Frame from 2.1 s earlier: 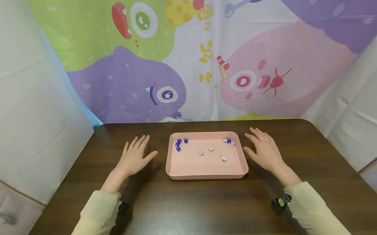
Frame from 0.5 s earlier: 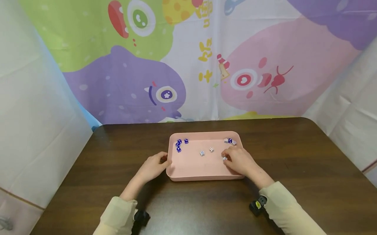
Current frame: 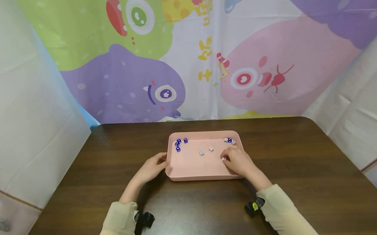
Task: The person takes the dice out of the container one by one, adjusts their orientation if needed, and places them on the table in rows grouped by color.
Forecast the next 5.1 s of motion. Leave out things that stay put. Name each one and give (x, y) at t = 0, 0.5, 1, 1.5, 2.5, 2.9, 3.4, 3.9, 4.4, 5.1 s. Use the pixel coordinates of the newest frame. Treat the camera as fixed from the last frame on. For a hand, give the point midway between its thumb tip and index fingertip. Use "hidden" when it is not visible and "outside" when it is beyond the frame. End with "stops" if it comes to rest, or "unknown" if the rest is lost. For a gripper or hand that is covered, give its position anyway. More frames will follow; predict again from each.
white die: (224, 159) (220, 160) (217, 163) (207, 166) (183, 189) (175, 199) (170, 204) (169, 207) stops
right hand: (219, 157) (215, 158) (212, 161) (203, 164) (179, 185) (172, 195) (168, 201) (167, 205) (176, 188) (195, 158)

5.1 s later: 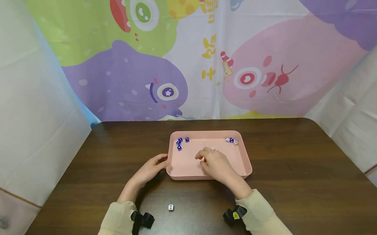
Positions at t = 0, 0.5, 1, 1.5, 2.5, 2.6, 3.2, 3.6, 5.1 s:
white die: (203, 152) (203, 152) (204, 153) (204, 155) (202, 159) (200, 161) (199, 165) (199, 169) (191, 186)
right hand: (196, 158) (196, 150) (197, 151) (200, 152) (198, 157) (197, 158) (195, 162) (196, 165) (187, 183)

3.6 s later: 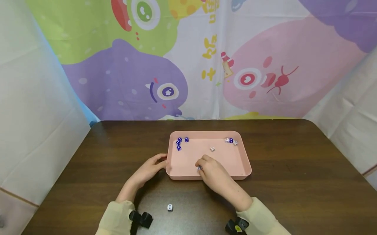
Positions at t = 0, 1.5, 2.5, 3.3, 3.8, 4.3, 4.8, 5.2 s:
white die: (199, 168) (191, 186) (184, 205) stops
right hand: (195, 165) (186, 183) (181, 202) (180, 204) (182, 199) (186, 182) (195, 163) (200, 154)

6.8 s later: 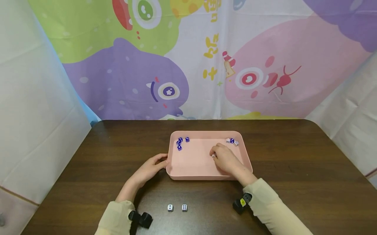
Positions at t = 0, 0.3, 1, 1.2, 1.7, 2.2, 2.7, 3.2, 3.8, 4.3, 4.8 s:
white die: (214, 155) (212, 157) (208, 164) (208, 167) (207, 171) (203, 180) (202, 191) (201, 201) (199, 206) stops
right hand: (209, 154) (208, 155) (204, 162) (204, 164) (203, 168) (200, 176) (197, 188) (197, 197) (195, 202) (195, 202) (189, 184)

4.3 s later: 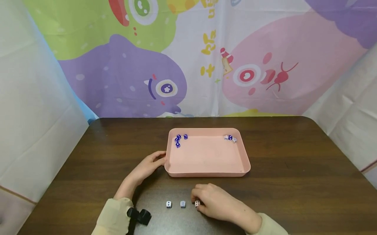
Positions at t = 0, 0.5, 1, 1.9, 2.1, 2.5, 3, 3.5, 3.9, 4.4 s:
blue die: (178, 145) (178, 145) (178, 145) (178, 145) (178, 145) (179, 147) (181, 150) (182, 153) (183, 156) (182, 160)
right hand: (193, 199) (187, 181) (184, 160) (179, 145) (177, 144) (176, 146) (177, 148) (179, 151) (178, 154) (178, 159)

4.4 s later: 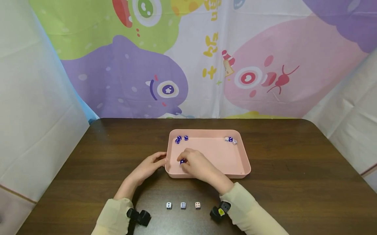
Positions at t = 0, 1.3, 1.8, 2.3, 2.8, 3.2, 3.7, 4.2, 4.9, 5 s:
blue die: (183, 161) (177, 188) (172, 200) (167, 213) (167, 217) (167, 219) stops
right hand: (179, 160) (172, 186) (167, 198) (163, 212) (163, 217) (164, 219) (164, 221) (165, 199) (175, 162) (175, 159)

